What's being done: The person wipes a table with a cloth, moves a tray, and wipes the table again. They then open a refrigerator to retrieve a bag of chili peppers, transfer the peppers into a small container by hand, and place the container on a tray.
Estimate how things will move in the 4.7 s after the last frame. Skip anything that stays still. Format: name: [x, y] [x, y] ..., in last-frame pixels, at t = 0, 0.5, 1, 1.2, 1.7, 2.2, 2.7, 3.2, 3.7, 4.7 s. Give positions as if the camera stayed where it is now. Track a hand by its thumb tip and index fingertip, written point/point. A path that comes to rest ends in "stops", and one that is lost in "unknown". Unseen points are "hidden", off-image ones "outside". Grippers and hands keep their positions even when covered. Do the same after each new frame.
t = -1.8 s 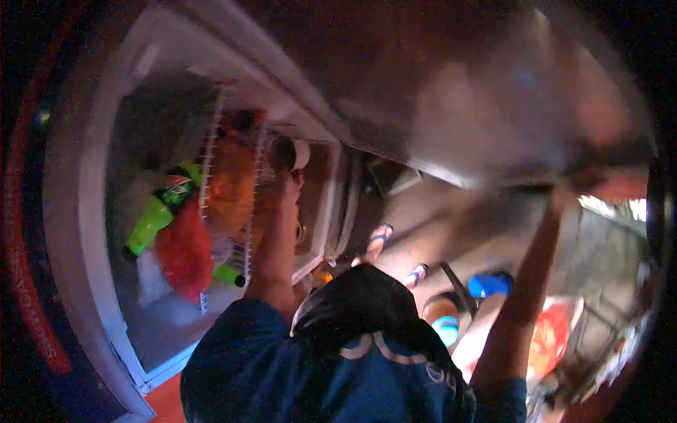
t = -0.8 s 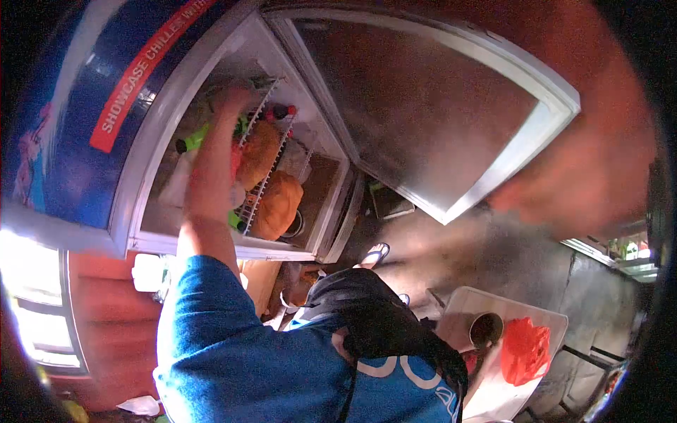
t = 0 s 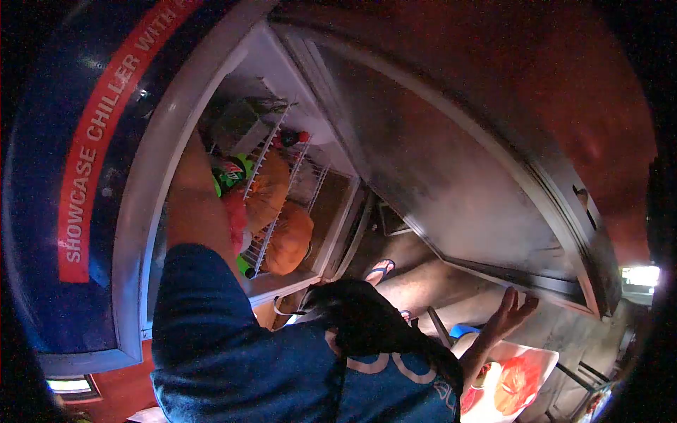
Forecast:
glass refrigerator door: [455, 180] [468, 180] [477, 259] [481, 303] [376, 395] [376, 395] [376, 395] [376, 395] hidden hidden
small clear plastic bag with a few chilies: hidden hidden [312, 267] [409, 385] [449, 418] [462, 422] outside [495, 391] stops
left hand: [181, 78]/[178, 79] [164, 105]/[169, 86] [271, 284]/[280, 271] [389, 377]/[400, 371] [451, 413]/[459, 413] [473, 421]/[478, 414] outside [520, 388]/[519, 385] [502, 378]/[509, 378] [498, 371]/[503, 365]
right hand: [511, 286]/[537, 288] [521, 270]/[533, 263] [512, 293]/[521, 296] [488, 351]/[501, 332] outside outside [496, 422]/[500, 408] [493, 397]/[509, 393] [472, 399]/[478, 401] [492, 407]/[490, 409]

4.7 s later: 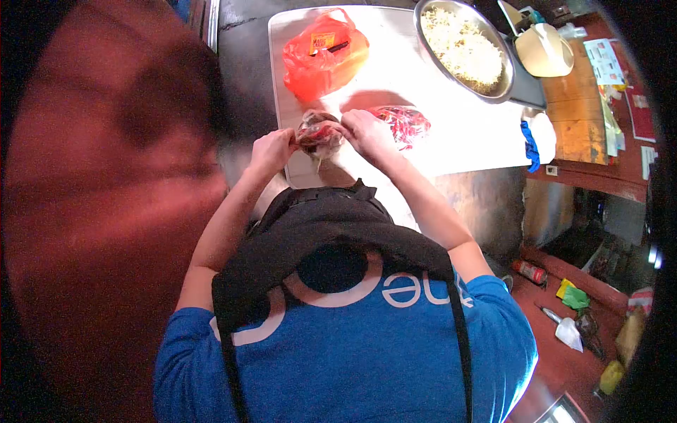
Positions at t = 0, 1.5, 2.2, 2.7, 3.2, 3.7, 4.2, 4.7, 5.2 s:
small clear plastic bag with a few chilies: [320, 132] [318, 132] [321, 129] [321, 134] [323, 125] [328, 117] [311, 124] [318, 107] [317, 107]
left hand: [299, 142]/[291, 137] [307, 119]/[307, 104] [299, 119]/[297, 115] [316, 127]/[316, 120] [319, 109]/[312, 118] [321, 101]/[322, 105] [300, 91]/[301, 95] [296, 88]/[299, 92] [304, 89]/[314, 89]
right hand: [340, 126]/[346, 123] [325, 115]/[324, 109] [331, 118]/[335, 116] [329, 123]/[324, 115] [329, 118]/[330, 105] [335, 108]/[336, 100] [359, 90]/[361, 87] [329, 105]/[331, 83] [356, 109]/[341, 106]

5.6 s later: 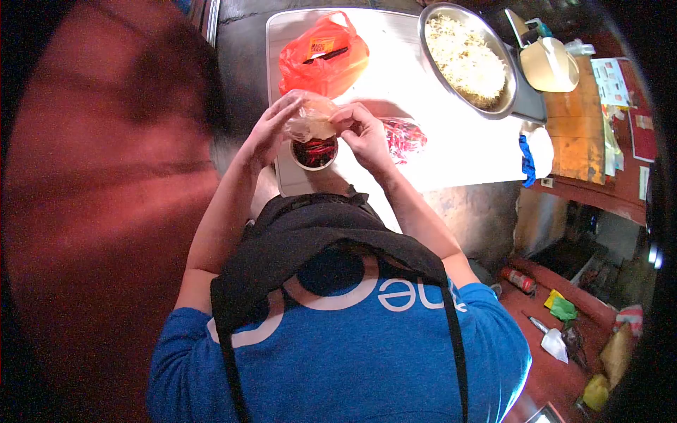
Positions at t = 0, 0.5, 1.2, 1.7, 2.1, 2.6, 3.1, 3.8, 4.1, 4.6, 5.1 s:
small clear plastic bag with a few chilies: [312, 116] [300, 34] hidden hidden hidden hidden hidden [315, 62] stops
large knotted clear bag of red chilies: [399, 140] [399, 140] [392, 142] [399, 139] [408, 143] [408, 140] [409, 127] [413, 106] [417, 102] [412, 107] [411, 108]
left hand: [296, 98]/[304, 94] [303, 38]/[308, 33] [321, 62]/[318, 51] [414, 171]/[418, 163] [405, 153]/[406, 143] [402, 141]/[404, 140] [410, 136]/[409, 130] [425, 110]/[419, 106] [432, 112]/[426, 106] [424, 118]/[420, 114] [431, 119]/[425, 113]
right hand: [340, 130]/[333, 117] [411, 90]/[409, 78] [419, 165]/[427, 158] [416, 176]/[420, 170] [430, 172]/[432, 166] [418, 158]/[418, 152] [417, 133]/[418, 130] [435, 109]/[434, 100] [440, 106]/[438, 98] [433, 113]/[435, 108] [433, 116]/[430, 111]

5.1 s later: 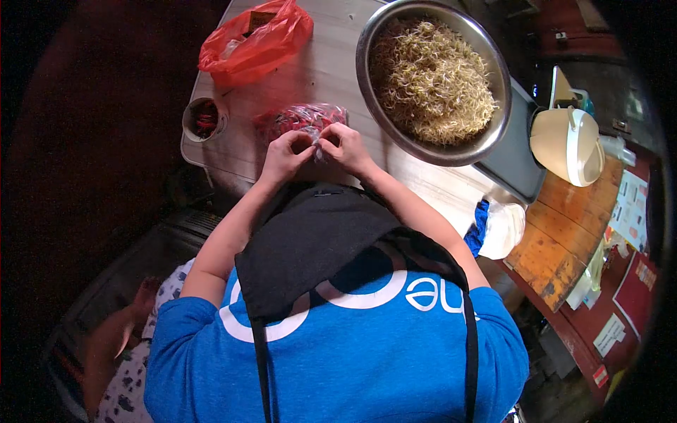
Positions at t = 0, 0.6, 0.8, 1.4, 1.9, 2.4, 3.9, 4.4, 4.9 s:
large knotted clear bag of red chilies: [301, 123] [300, 122] [300, 123] [299, 124] [296, 128] [295, 130] [289, 133] stops
left hand: [313, 144]/[311, 135] [310, 145]/[307, 138] [311, 145]/[310, 139] [314, 147]/[310, 140] [313, 153]/[308, 147] [310, 154]/[307, 146] [297, 161]/[293, 152] [303, 162]/[300, 155] [296, 168]/[294, 159]
right hand: [320, 141]/[323, 133] [320, 141]/[322, 137] [320, 137]/[324, 133] [319, 143]/[320, 136] [324, 148]/[320, 143] [320, 152]/[319, 145] [304, 156]/[306, 150] [309, 161]/[309, 153] [308, 163]/[306, 159]

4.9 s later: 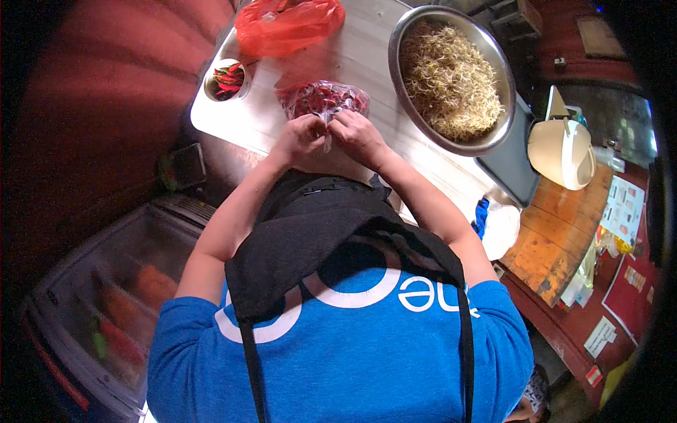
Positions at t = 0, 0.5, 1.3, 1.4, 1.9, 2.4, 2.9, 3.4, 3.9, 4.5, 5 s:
left hand: [323, 135]/[322, 125] [320, 131]/[318, 125] [318, 132]/[316, 125] [319, 132]/[317, 124] [311, 119]/[309, 114] [313, 108]/[315, 115] [314, 109]/[314, 115] [311, 109]/[313, 109] [311, 118]/[312, 110] [317, 127]/[313, 122] [316, 126]/[314, 123]
right hand: [337, 130]/[335, 126] [330, 128]/[334, 122] [335, 128]/[335, 125] [334, 126]/[334, 122] [330, 120]/[327, 110] [327, 114]/[328, 102] [329, 119]/[330, 113] [331, 126]/[335, 117] [322, 125]/[327, 120] [327, 131]/[329, 127] [329, 126]/[332, 123]

